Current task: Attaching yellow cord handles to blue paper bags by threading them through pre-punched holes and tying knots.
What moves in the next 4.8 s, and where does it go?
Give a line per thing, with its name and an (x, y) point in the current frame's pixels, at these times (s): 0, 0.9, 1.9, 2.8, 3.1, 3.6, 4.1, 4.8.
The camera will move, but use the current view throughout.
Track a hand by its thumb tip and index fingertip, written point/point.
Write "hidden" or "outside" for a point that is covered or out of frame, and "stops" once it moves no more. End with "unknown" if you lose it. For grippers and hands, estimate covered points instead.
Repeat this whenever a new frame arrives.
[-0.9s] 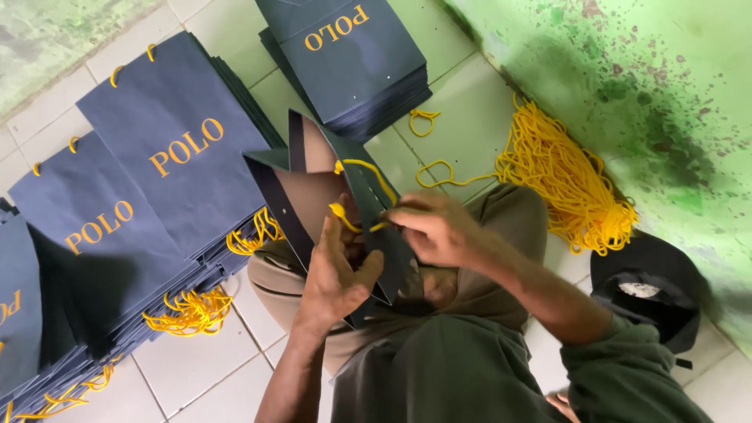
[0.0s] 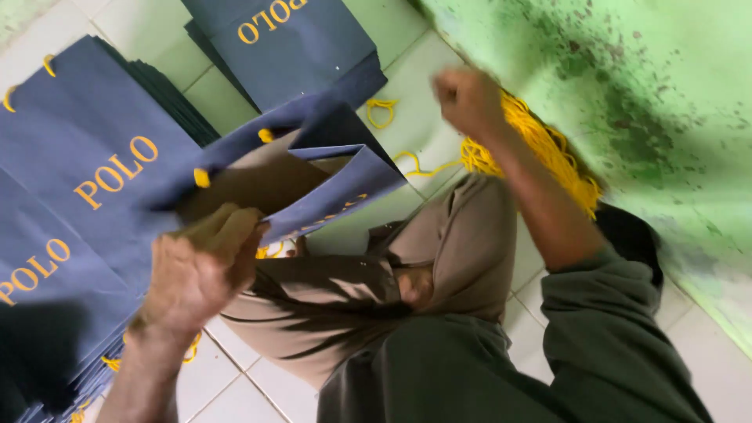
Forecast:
blue POLO paper bag: (294, 176) (288, 202) (293, 261) (307, 253) (308, 259) (311, 264) (332, 271) (335, 269)
yellow cord: (421, 168) (403, 121) (318, 290) hidden hidden hidden (340, 260) (339, 257)
left hand: (256, 228)/(256, 225) (269, 225)/(272, 189) (326, 317)/(317, 287) (344, 318)/(330, 284) (334, 319)/(330, 275) (333, 271)/(342, 268) (313, 270)/(330, 269) (344, 273)/(351, 269)
right hand: (443, 102)/(439, 97) (401, 132)/(400, 125) (320, 286)/(315, 287) (347, 283)/(354, 284) (340, 269)/(346, 274) (343, 277)/(350, 285) (367, 236)/(346, 237) (356, 257)/(329, 262)

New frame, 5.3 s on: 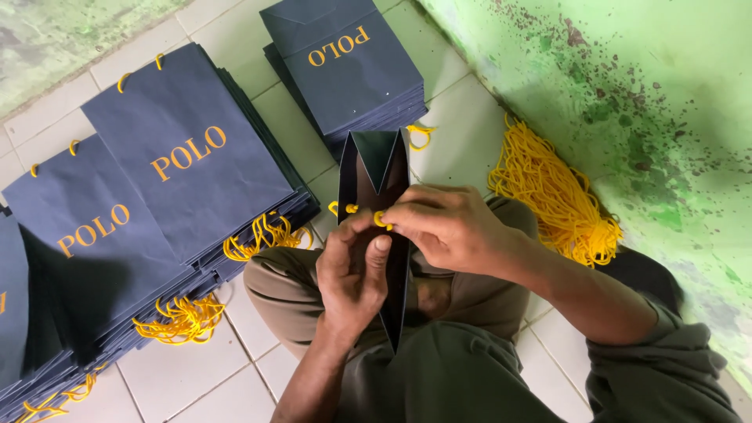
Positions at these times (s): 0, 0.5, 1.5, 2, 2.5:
yellow cord: (382, 220) (382, 219) (379, 225) (384, 233) (395, 234)
left hand: (382, 235)/(374, 218) (381, 221)/(384, 218) (374, 226)/(378, 225) (389, 247)/(364, 211) (391, 256)/(386, 245)
right hand: (394, 218)/(379, 223) (399, 207)/(381, 217) (381, 221)/(392, 230) (390, 219)/(398, 228) (415, 221)/(416, 223)

